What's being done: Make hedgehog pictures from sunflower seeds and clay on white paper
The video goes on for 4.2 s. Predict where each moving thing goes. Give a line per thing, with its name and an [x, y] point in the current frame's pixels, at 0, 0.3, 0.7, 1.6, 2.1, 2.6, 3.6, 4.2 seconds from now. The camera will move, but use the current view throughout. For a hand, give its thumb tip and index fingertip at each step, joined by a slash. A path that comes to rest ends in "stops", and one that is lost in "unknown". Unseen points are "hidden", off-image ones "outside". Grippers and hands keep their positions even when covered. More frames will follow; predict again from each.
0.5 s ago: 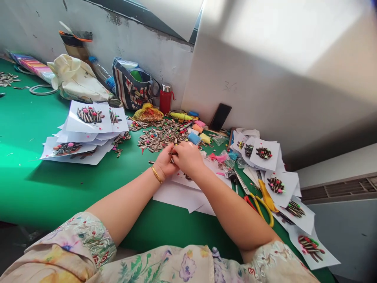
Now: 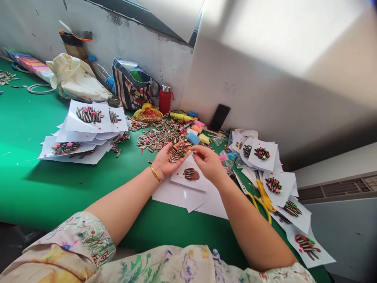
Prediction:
single sunflower seed: [191, 152] [196, 173] [195, 174] [193, 174] hidden hidden hidden hidden
single sunflower seed: hidden hidden hidden hidden hidden hidden [188, 147] [195, 176]
right hand: [194, 156]/[189, 153] [200, 174]/[196, 172] [199, 174]/[196, 173] [195, 175]/[192, 176] [197, 173]/[194, 172] [177, 153]/[178, 154] [189, 147]/[189, 149] [198, 177]/[194, 176]

